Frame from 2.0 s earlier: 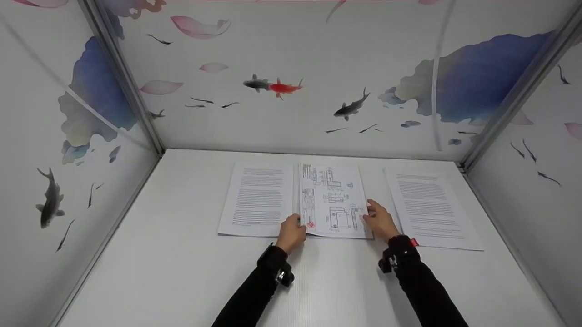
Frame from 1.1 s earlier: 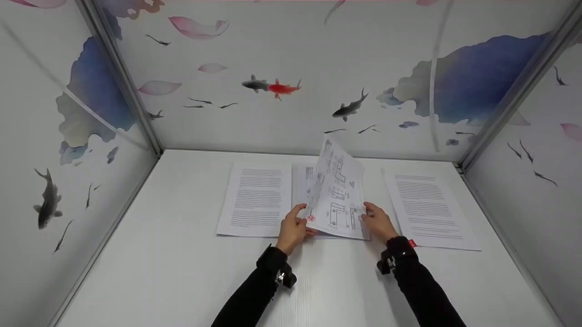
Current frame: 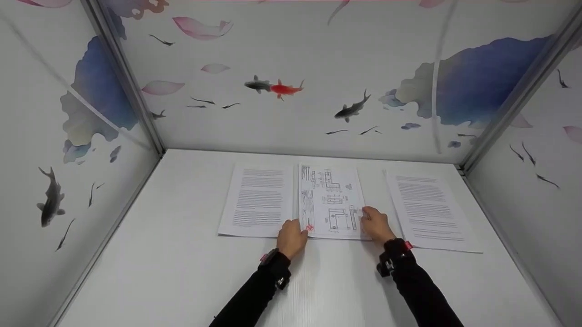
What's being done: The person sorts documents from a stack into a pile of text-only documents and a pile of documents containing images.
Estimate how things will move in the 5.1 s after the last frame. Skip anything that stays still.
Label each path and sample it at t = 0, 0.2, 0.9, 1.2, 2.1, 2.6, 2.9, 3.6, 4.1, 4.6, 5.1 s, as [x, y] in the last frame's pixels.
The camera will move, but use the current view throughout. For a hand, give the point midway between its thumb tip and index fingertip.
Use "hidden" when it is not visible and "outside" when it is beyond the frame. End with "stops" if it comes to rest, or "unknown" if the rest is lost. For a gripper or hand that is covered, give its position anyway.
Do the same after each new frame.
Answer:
text-only document: [430, 210] [430, 210] [430, 210] [430, 210] [430, 207] [430, 206] [432, 205] [431, 205] [435, 203] [435, 200] [427, 184]
left hand: [308, 231] [307, 233] [307, 229] [310, 224] [316, 224] [319, 225] stops
right hand: [367, 213] [368, 213] [382, 211] [408, 218] [411, 217] [427, 216] [424, 212] [415, 217] [434, 212] [438, 210] [431, 194]

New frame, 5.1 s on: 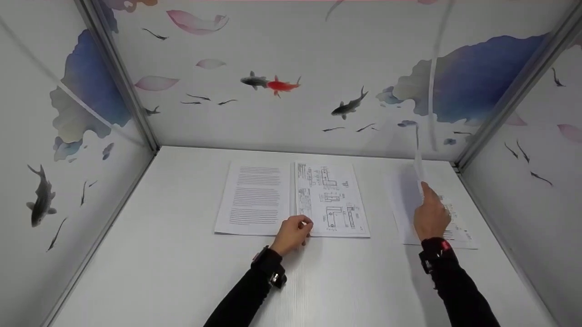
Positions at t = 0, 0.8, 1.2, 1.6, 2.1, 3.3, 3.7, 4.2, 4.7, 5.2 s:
text-only document: [424, 182] [325, 172] [300, 179] [290, 173] [304, 176] [291, 167] [275, 175] [257, 186] [257, 197] [257, 198]
left hand: [317, 225] [325, 194] [311, 187] [298, 187] [292, 191] [275, 197] [252, 197] [231, 199] [231, 205] [229, 216]
right hand: [428, 192] [342, 199] [318, 208] [310, 211] [335, 191] [316, 199] [307, 208] [293, 215] [294, 219] [294, 221]

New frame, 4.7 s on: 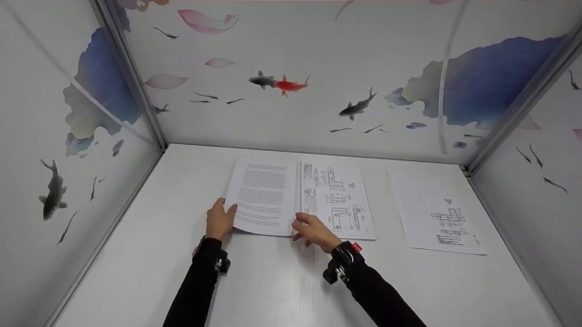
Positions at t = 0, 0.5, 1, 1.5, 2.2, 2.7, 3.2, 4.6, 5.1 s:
half-blank sheet with small technical drawing: [434, 210] [434, 210] [434, 210] [434, 210] [434, 210] [434, 210] [436, 210] [350, 177] [314, 179]
left hand: [237, 203] [234, 215] [236, 220] [236, 217] [277, 216] [291, 218] [296, 226] [321, 204] [317, 187]
right hand: [299, 219] [300, 222] [296, 226] [314, 220] [408, 220] [413, 229] [420, 223] [355, 198] [326, 204]

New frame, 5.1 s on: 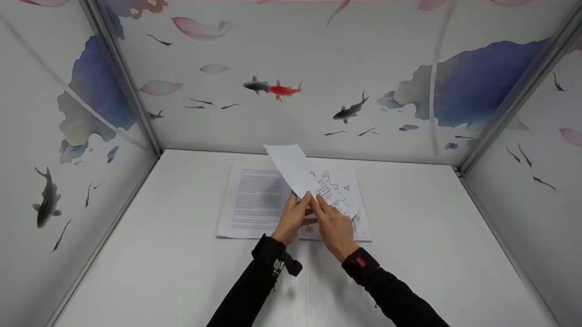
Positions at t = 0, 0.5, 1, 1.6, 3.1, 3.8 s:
half-blank sheet with small technical drawing: [309, 182] [297, 183] [313, 194] [321, 198] [330, 200] [330, 202]
left hand: [313, 190] [305, 186] [305, 193] [300, 195] [304, 221] [304, 232]
right hand: [321, 207] [308, 210] [341, 195] [349, 192] [362, 205] [366, 218]

